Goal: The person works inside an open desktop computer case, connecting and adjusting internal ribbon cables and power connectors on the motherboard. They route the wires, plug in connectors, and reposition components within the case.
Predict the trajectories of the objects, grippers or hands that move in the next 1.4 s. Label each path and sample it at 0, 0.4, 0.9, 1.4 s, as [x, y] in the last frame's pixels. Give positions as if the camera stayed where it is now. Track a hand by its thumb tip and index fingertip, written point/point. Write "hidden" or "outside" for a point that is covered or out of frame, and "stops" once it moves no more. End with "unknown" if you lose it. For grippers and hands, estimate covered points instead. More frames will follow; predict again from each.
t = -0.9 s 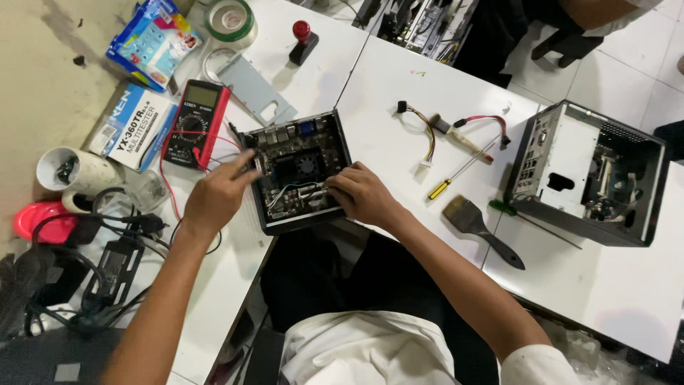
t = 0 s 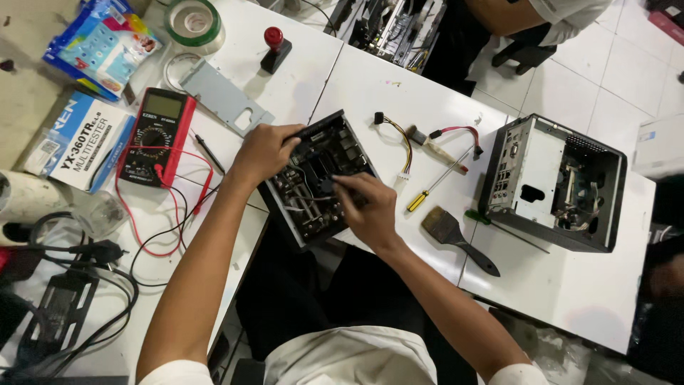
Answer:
left hand: [294, 136]/[303, 124] [294, 139]/[291, 135] [302, 182]/[289, 169] [298, 182]/[283, 184]
right hand: [336, 185]/[332, 179] [328, 142]/[326, 136] [306, 144]/[306, 144] [289, 143]/[300, 151]

